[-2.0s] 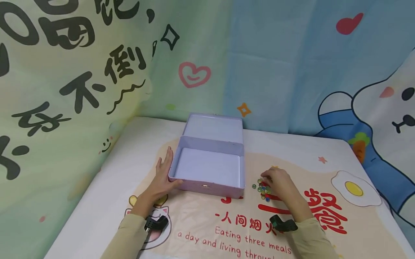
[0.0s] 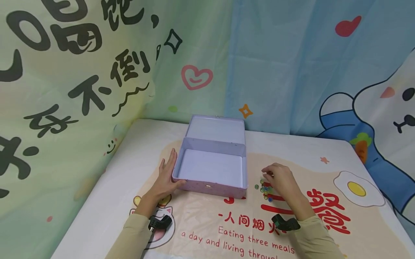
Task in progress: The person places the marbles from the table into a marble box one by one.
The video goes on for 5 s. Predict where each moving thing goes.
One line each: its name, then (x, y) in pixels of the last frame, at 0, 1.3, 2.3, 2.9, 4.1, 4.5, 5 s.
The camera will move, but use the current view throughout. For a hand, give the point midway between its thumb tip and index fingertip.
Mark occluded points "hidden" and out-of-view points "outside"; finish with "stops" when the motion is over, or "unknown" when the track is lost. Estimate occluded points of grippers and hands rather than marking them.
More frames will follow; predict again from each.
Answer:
clear glass marble: (263, 173) (260, 171) (257, 168) (253, 166) (246, 164) (243, 162) (237, 157)
right hand: (267, 173) (263, 170) (260, 168) (256, 166) (248, 163) (246, 161) (239, 157)

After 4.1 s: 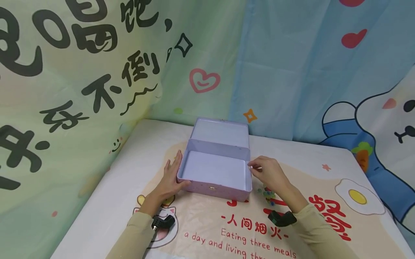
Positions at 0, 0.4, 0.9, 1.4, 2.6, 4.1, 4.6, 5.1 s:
clear glass marble: (250, 167) (248, 165) (241, 160) (235, 155) (223, 147) (202, 148) (199, 149) (195, 152)
right hand: (253, 167) (251, 164) (244, 160) (239, 155) (226, 146) (205, 147) (202, 148) (199, 152)

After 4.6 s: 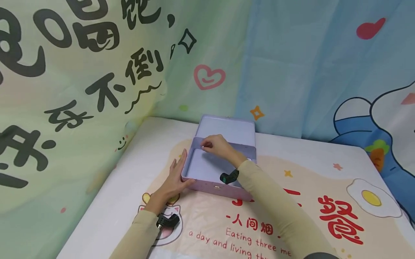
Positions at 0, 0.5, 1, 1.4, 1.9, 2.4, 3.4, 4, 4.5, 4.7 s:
clear glass marble: (202, 147) (198, 150) (193, 149) (195, 152) (193, 154) (194, 156) (193, 173) stops
right hand: (207, 147) (204, 150) (203, 151) (203, 153) (202, 156) (202, 156) (201, 155) (203, 152) stops

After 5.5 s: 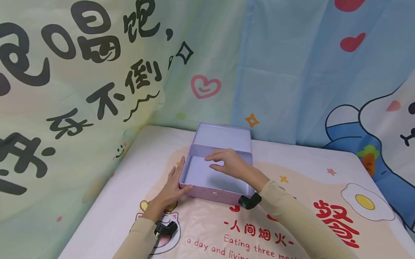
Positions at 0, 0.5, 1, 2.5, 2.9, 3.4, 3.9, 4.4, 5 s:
right hand: (213, 163) (227, 164) (250, 168) (281, 192) (279, 194) (278, 194) (277, 195) (277, 194) (278, 192)

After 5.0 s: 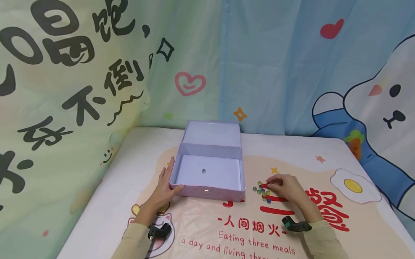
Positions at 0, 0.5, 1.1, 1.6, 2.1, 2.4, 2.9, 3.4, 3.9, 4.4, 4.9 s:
dark green glass marble: (267, 184) (267, 182) (265, 177) (263, 174) (258, 170) (255, 168) (249, 153) (242, 153) (239, 155) (235, 159) (233, 160)
right hand: (270, 183) (270, 181) (267, 177) (265, 173) (261, 170) (258, 167) (253, 153) (245, 153) (243, 157) (238, 160) (236, 161)

